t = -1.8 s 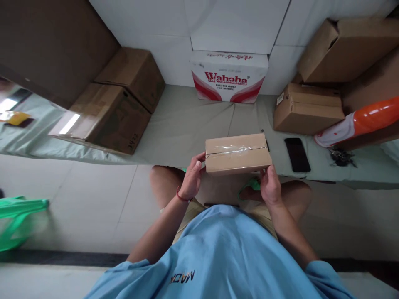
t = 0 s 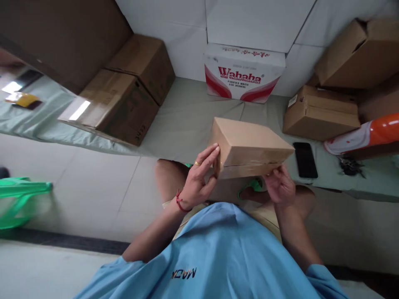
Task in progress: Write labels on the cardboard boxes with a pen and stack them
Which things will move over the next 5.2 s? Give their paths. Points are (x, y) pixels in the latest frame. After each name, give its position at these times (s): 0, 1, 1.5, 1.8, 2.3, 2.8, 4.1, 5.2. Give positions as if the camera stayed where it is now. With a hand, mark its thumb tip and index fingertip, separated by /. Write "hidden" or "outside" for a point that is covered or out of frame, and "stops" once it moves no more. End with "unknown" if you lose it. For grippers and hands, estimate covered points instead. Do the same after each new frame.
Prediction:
plain taped cardboard box: (249, 149) (243, 150) (244, 153) (243, 153) (236, 153) (240, 152) (240, 163) (240, 163)
pen with black grip: (283, 143) (283, 143) (283, 143) (283, 143) (283, 143) (283, 143) (276, 139) (258, 117)
left hand: (217, 177)/(222, 152) (215, 167)/(208, 149) (208, 158)/(212, 156) unknown
right hand: (274, 170)/(274, 161) (263, 169)/(266, 157) (273, 166)/(269, 160) (278, 159)/(268, 155) (261, 172)/(261, 157) (268, 156)/(270, 144) (275, 148)/(276, 146) (253, 123)/(252, 128)

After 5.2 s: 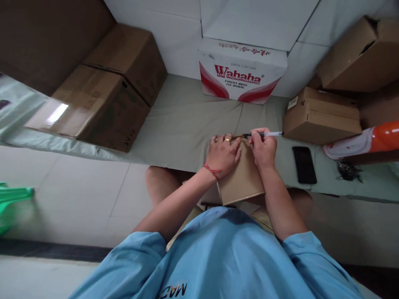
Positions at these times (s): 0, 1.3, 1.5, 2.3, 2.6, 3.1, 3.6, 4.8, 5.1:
pen with black grip: (263, 135) (259, 134) (259, 135) (259, 135) (261, 135) (264, 132) (261, 126) (262, 127) (264, 128)

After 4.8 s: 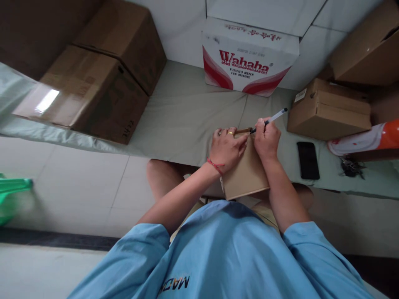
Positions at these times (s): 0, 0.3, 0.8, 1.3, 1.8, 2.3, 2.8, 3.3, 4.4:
plain taped cardboard box: (243, 167) (243, 167) (243, 167) (243, 167) (243, 167) (243, 167) (243, 167) (246, 170) (368, 83)
pen with black grip: (269, 120) (272, 122) (277, 122) (269, 119) (270, 120) (280, 140) (278, 145) stops
left hand: (246, 142)/(247, 138) (245, 143)/(247, 137) (245, 143)/(246, 138) (246, 142)/(246, 138) (246, 142)/(246, 138) (245, 143)/(246, 137) (210, 151)/(210, 149) (231, 183)/(228, 164) (226, 191)/(227, 188)
right hand: (261, 119)/(256, 126) (264, 119)/(259, 127) (270, 117)/(265, 125) (259, 116)/(255, 123) (260, 116)/(256, 122) (277, 141)/(273, 135) (278, 155)/(271, 152) (264, 178)/(255, 167) outside

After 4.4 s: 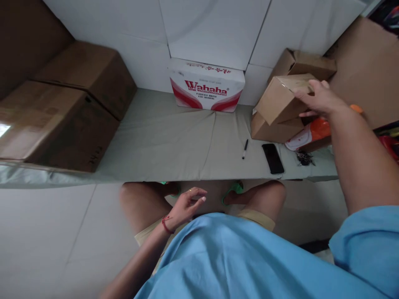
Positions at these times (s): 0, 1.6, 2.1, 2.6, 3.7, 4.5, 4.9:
plain taped cardboard box: (286, 98) (298, 98) stops
cardboard box with green coconut print: (53, 125) hidden (80, 134) (194, 163) (211, 158) (232, 163) (224, 156)
right hand: (300, 88)/(311, 86) (260, 186)/(258, 184) (257, 184)/(255, 181) (250, 179)/(246, 167) (244, 164)/(238, 158) (251, 172)/(250, 161) (244, 175)/(251, 159)

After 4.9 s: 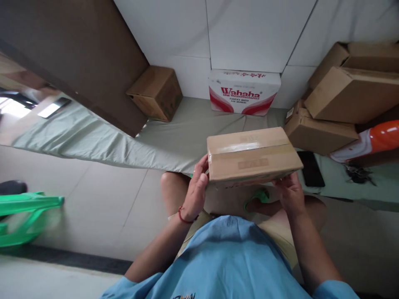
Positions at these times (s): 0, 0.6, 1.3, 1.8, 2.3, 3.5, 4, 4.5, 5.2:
cardboard box with green coconut print: (252, 157) (244, 163) (248, 161) (236, 157) (224, 154) (251, 156) (248, 161) (233, 165) (232, 164)
left hand: (203, 174)/(211, 156) (218, 184)/(207, 164) (218, 189)/(210, 170) (208, 181)/(200, 168) (195, 160)/(209, 162) unknown
right hand: (272, 180)/(282, 164) (270, 181)/(270, 166) (279, 181)/(283, 167) (273, 192)/(276, 165) (242, 198)/(233, 176) (293, 176)/(289, 169) (276, 176)/(277, 168) (262, 178)/(261, 168) (282, 157)/(275, 152)

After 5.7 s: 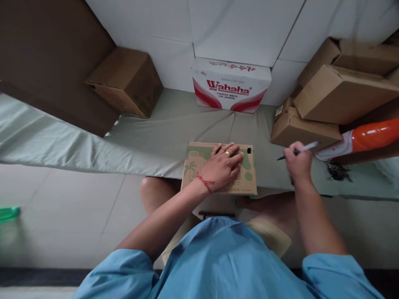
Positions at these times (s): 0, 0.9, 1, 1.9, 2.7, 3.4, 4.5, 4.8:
pen with black grip: (298, 151) (264, 147) (265, 148) (265, 148) (267, 150) (269, 151) (271, 149) (272, 149)
right hand: (281, 146)/(284, 152) (254, 144)/(254, 147) (255, 143)/(256, 147) (254, 144)/(255, 148) (257, 148)/(257, 151) (260, 149)/(260, 153) (262, 148)/(263, 152) (263, 149)/(264, 152)

